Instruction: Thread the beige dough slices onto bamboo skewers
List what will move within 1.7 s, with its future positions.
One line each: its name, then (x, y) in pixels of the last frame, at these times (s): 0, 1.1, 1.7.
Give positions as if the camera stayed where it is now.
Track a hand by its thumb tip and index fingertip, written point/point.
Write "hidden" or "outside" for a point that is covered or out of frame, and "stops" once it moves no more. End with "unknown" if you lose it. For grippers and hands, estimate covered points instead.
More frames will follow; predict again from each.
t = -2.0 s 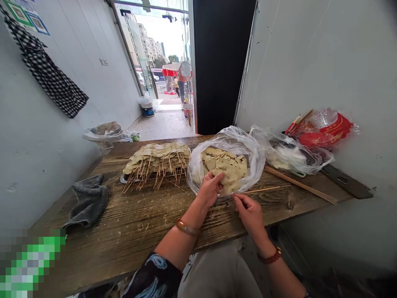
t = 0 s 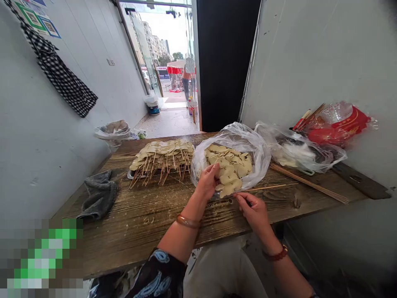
beige dough slice: (220, 165) (222, 169) (228, 171)

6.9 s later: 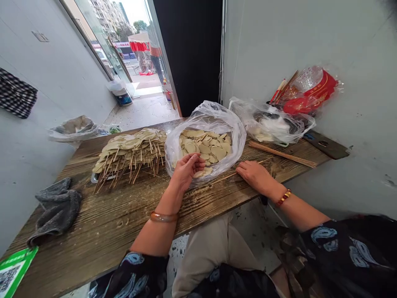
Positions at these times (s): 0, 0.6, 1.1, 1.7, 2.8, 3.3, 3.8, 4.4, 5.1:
thin bamboo skewer: hidden hidden hidden (225, 174) (225, 174) (225, 174) (231, 173) (237, 181) (237, 183)
left hand: (199, 155)/(200, 155) (191, 154)/(193, 155) (187, 154)/(188, 155) (189, 153)/(191, 155) (219, 155)/(218, 153) (208, 160)/(203, 155) (196, 161)/(195, 159) (211, 153)/(212, 152) unknown
right hand: (239, 173)/(241, 175) (236, 172)/(237, 174) (238, 172)/(234, 171) (232, 182)/(227, 181) (245, 172)/(239, 172) (245, 177)/(239, 177) (231, 174)/(229, 171) (222, 159)/(223, 162) (232, 159)/(229, 161)

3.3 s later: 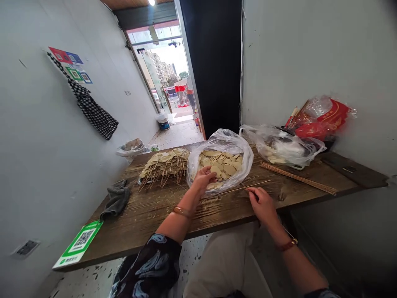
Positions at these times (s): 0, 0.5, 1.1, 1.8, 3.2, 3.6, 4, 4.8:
thin bamboo skewer: (239, 190) (240, 188) (248, 198) (247, 200) (236, 203) stops
left hand: (218, 173)/(215, 169) (209, 173)/(209, 172) (224, 168)/(225, 168) unknown
right hand: (250, 192)/(246, 191) (235, 185)/(235, 183) (231, 174)/(233, 177) (238, 174)/(238, 176) (226, 197)/(222, 191) stops

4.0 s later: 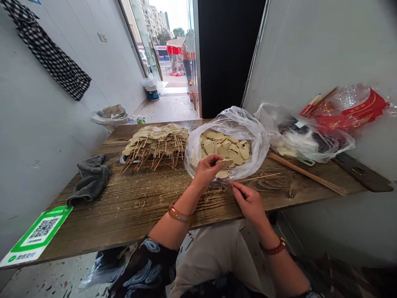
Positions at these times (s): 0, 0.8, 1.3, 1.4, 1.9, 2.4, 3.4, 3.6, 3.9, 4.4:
thin bamboo skewer: (237, 193) (237, 193) (238, 193) (238, 193) (238, 192) (238, 191) (246, 197) (246, 195) stops
beige dough slice: (225, 161) (224, 165) (225, 165) (225, 165) (227, 164) (231, 168) (248, 168) (246, 168) (246, 168) (243, 170)
left hand: (227, 164)/(223, 162) (226, 163)/(221, 163) (225, 162)/(221, 163) (225, 162)/(221, 164) (228, 164)/(224, 164) (233, 171)/(228, 171) (232, 155)/(232, 155) (233, 154)/(232, 155) (233, 153)/(234, 153) (230, 153)/(227, 151)
right hand: (234, 189)/(228, 183) (235, 189)/(230, 183) (236, 189)/(230, 183) (236, 190)/(230, 183) (236, 189)/(231, 183) (238, 188)/(232, 184) (249, 185)/(242, 181) (248, 184)/(241, 181) (247, 184)/(241, 182) (245, 185)/(239, 183)

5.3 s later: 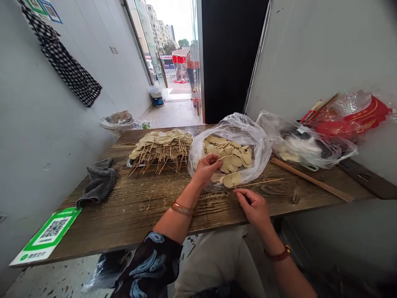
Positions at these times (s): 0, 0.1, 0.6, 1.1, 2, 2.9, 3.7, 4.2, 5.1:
beige dough slice: (233, 180) (233, 180) (234, 178) (233, 181) (233, 180) (237, 179) (232, 171) stops
beige dough slice: (221, 158) (222, 158) (229, 164) (225, 166) (224, 166) (232, 167) (224, 163) stops
left hand: (225, 162)/(221, 161) (225, 162)/(221, 161) (229, 167)/(226, 165) (225, 164)/(223, 163) (228, 168)/(225, 167) (231, 168)/(231, 168) (228, 165)/(228, 164) (233, 169)/(232, 164) (232, 167)/(230, 162)

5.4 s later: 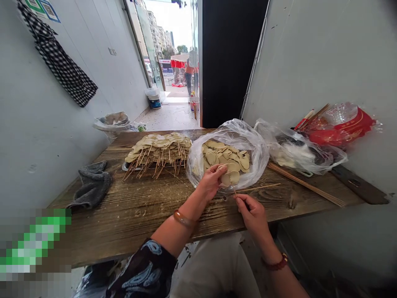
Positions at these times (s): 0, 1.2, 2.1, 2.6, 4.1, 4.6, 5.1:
thin bamboo skewer: (236, 197) (239, 197) (243, 195) (244, 195) (237, 200) (238, 200) (234, 202)
beige dough slice: (232, 178) (237, 187) (243, 185) (245, 184) (234, 191) (235, 192) (231, 193)
beige dough slice: (225, 168) (233, 177) (242, 176) (243, 175) (230, 182) (231, 182) (227, 185)
left hand: (229, 168)/(228, 167) (239, 178)/(238, 181) (219, 163)/(221, 162) (217, 169)/(220, 168) (217, 164)/(215, 162) (214, 166)/(212, 159) (213, 164)/(212, 160)
right hand: (239, 199)/(233, 199) (240, 197)/(235, 197) (246, 196)/(240, 194) (246, 196)/(240, 194) (239, 201)/(234, 202) (239, 202)/(234, 203) (236, 203)/(232, 205)

